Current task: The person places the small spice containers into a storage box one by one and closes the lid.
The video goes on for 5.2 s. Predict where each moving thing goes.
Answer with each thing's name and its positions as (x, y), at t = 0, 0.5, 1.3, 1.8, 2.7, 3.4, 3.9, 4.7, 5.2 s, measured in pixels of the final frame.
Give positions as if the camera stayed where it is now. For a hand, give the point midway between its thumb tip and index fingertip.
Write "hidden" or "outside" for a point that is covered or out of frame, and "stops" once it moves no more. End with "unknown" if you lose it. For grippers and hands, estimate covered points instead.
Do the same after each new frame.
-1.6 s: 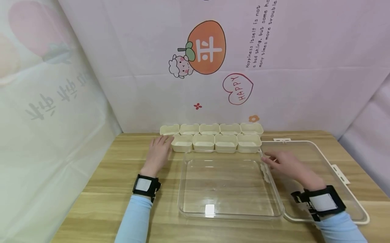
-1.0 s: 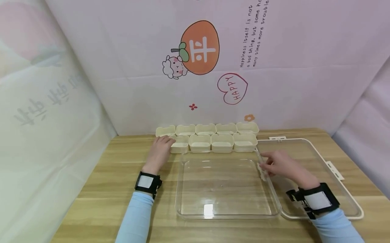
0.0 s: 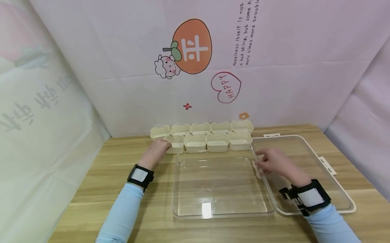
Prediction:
small cream spice container: (174, 145) (174, 144) (174, 142) (174, 139) (177, 139) (182, 142) (188, 146) (194, 154) (195, 158)
left hand: (173, 149) (172, 151) (172, 146) (172, 145) (176, 146) (181, 151) (186, 156) (191, 162) (192, 166)

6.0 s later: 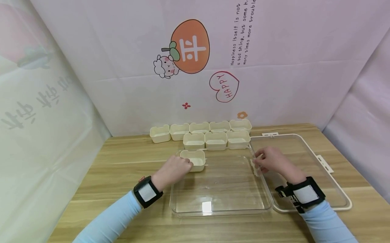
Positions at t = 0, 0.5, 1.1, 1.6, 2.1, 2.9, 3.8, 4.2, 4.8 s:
left hand: (190, 167) (190, 168) (188, 168) (187, 168) (187, 169) (188, 169) (193, 154) (193, 147) (190, 142)

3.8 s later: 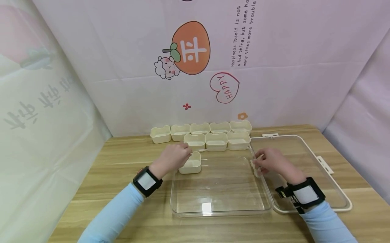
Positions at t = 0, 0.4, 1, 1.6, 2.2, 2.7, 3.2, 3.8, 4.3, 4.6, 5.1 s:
small cream spice container: (195, 142) (195, 142) (195, 142) (195, 142) (195, 142) (195, 142) (195, 141) (196, 138) (197, 137) (199, 137) (203, 138)
left hand: (193, 154) (194, 148) (190, 142) (191, 144) (188, 144) (187, 144) (189, 143) (188, 141) (190, 141) (193, 142) (197, 143)

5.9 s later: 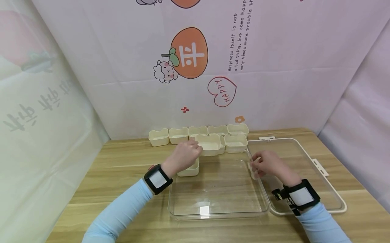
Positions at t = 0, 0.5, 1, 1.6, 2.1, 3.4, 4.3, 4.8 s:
small cream spice container: (208, 144) (212, 147) (214, 151) (217, 152) (218, 158) (216, 163) (212, 163) (212, 163)
left hand: (200, 150) (203, 155) (206, 158) (208, 160) (208, 163) (209, 167) stops

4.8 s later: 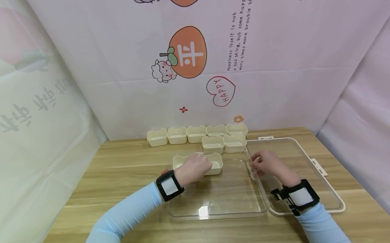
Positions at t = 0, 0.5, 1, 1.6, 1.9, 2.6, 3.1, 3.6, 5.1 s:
left hand: (205, 168) (205, 168) (205, 168) (204, 163) (206, 154) (208, 145) stops

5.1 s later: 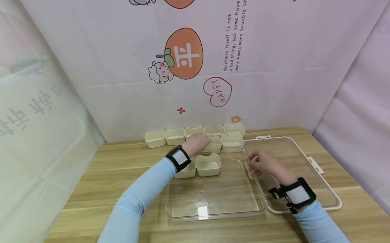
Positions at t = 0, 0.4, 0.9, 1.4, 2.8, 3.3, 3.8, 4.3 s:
small cream spice container: (212, 144) (212, 144) (214, 141) (215, 139) (228, 142) (231, 144) (233, 148) (235, 152)
left hand: (207, 145) (207, 144) (209, 142) (211, 141) (222, 146) (225, 149) (227, 153) (227, 158)

